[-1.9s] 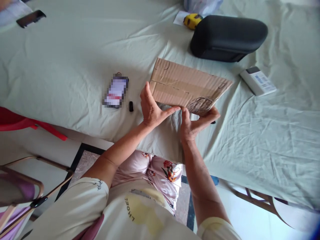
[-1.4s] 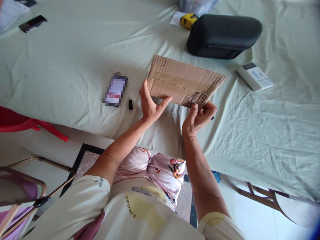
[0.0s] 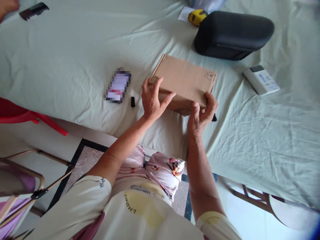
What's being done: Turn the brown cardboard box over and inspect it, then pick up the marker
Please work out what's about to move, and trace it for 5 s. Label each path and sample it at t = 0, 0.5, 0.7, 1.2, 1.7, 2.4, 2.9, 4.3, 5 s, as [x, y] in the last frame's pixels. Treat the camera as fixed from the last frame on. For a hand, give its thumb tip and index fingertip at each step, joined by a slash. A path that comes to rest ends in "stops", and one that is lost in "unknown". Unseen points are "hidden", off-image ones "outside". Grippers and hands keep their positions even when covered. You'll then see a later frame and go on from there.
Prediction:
brown cardboard box: [183, 83] [181, 82] [182, 82] [179, 80] [183, 81] [186, 78] [186, 76] [194, 81] [193, 86]
left hand: [174, 93]/[161, 76] [175, 93]/[162, 78] [175, 93]/[161, 78] [169, 94]/[159, 77] [166, 92]/[163, 75] [176, 105]/[177, 86] [161, 90]/[166, 81] [169, 95]/[171, 91] [177, 97]/[168, 87]

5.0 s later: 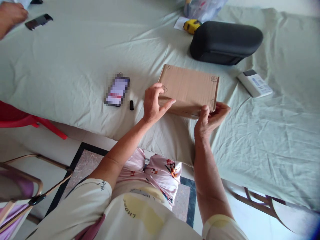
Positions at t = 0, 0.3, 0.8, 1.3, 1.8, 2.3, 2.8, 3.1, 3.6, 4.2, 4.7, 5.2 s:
brown cardboard box: [189, 90] [189, 89] [186, 89] [184, 85] [188, 83] [194, 85] [196, 80] [193, 88] [189, 82] [189, 80] [186, 79] [182, 76]
left hand: [174, 100]/[166, 91] [172, 97]/[169, 92] [161, 94]/[161, 85] [165, 94]/[154, 84] [164, 98]/[153, 89] [179, 102]/[158, 81] [167, 97]/[157, 79] [155, 92]/[155, 85] [155, 97]/[154, 95] [171, 103]/[151, 83] [163, 100]/[150, 83] [159, 104]/[161, 88]
right hand: [206, 108]/[211, 104] [206, 105]/[212, 100] [208, 105]/[207, 98] [190, 111]/[197, 111] [197, 108]/[202, 110] [186, 105]/[211, 98] unknown

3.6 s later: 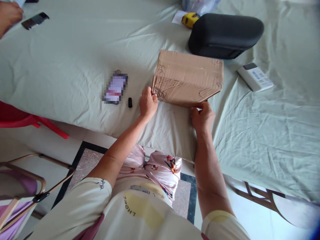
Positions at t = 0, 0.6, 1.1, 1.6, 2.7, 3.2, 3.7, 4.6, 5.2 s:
brown cardboard box: [188, 77] [187, 75] [184, 74] [180, 72] [191, 67] [195, 60] [187, 73] [185, 74] [183, 77]
left hand: [154, 94]/[153, 92] [170, 100]/[149, 80] [162, 97]/[149, 79] [158, 101]/[160, 84] [175, 109]/[174, 88] [178, 102]/[173, 85] [180, 99]/[170, 86] [163, 94]/[169, 84] [167, 96]/[160, 88]
right hand: [192, 108]/[195, 107] [178, 105]/[195, 101] [184, 105]/[192, 103] [169, 110]/[170, 111] [183, 101]/[200, 90] [201, 102]/[210, 92] [194, 101]/[198, 99] [203, 100]/[198, 96] [186, 106]/[192, 106]

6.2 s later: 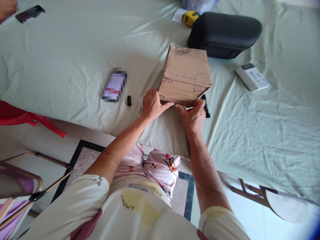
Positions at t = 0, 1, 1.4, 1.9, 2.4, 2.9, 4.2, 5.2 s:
brown cardboard box: [185, 75] [185, 69] [179, 69] [198, 80] [197, 77] [194, 77] [182, 67] [186, 67]
left hand: [174, 102]/[159, 95] [155, 86]/[158, 87] [148, 85]/[152, 80] [172, 96]/[175, 89] [178, 103]/[176, 95] [168, 97]/[170, 87] [165, 95]/[162, 97] [170, 95]/[163, 95]
right hand: [177, 103]/[191, 105] [182, 106]/[184, 107] [184, 106]/[184, 108] [198, 105]/[212, 90] [188, 107]/[204, 95] [204, 103]/[210, 86] [187, 102]/[191, 105] [187, 102]/[189, 102]

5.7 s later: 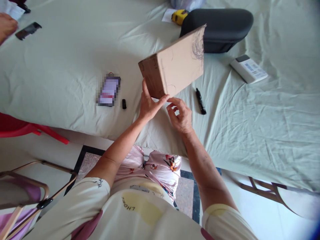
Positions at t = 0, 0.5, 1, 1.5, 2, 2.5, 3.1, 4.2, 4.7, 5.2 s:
brown cardboard box: [174, 64] [177, 63] [184, 71] [178, 80] [179, 82] [174, 79] [175, 77] [182, 76] [177, 77] [173, 73]
black marker: [201, 101] [212, 104] [218, 106] stops
left hand: [165, 95]/[150, 76] [157, 86]/[147, 80] [157, 89]/[155, 83] [167, 95]/[151, 87] [163, 92]/[151, 83] [152, 86]/[147, 84] [150, 91]/[145, 87] [170, 100]/[142, 78] [170, 98]/[140, 78] [157, 91]/[141, 82]

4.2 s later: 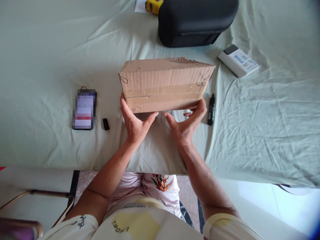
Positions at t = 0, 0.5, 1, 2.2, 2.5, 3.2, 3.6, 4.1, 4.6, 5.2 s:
brown cardboard box: [165, 84] [160, 86] [154, 83] [166, 81] [167, 80] [166, 81] [166, 82] [166, 81] [160, 92] [160, 89]
left hand: [157, 112]/[118, 93] [156, 110]/[115, 94] [139, 108]/[119, 97] [131, 108]/[130, 105] [134, 108]/[129, 104] [134, 103]/[125, 95] [157, 111]/[119, 91] [152, 109]/[117, 90] [130, 107]/[119, 93] [123, 107]/[123, 101]
right hand: [164, 112]/[197, 96] [161, 110]/[194, 94] [185, 106]/[187, 99] [181, 112]/[182, 110] [181, 111]/[182, 109] [183, 108]/[187, 108] [166, 115]/[185, 106] [169, 111]/[185, 101] [197, 109]/[190, 98] [179, 110]/[190, 91]

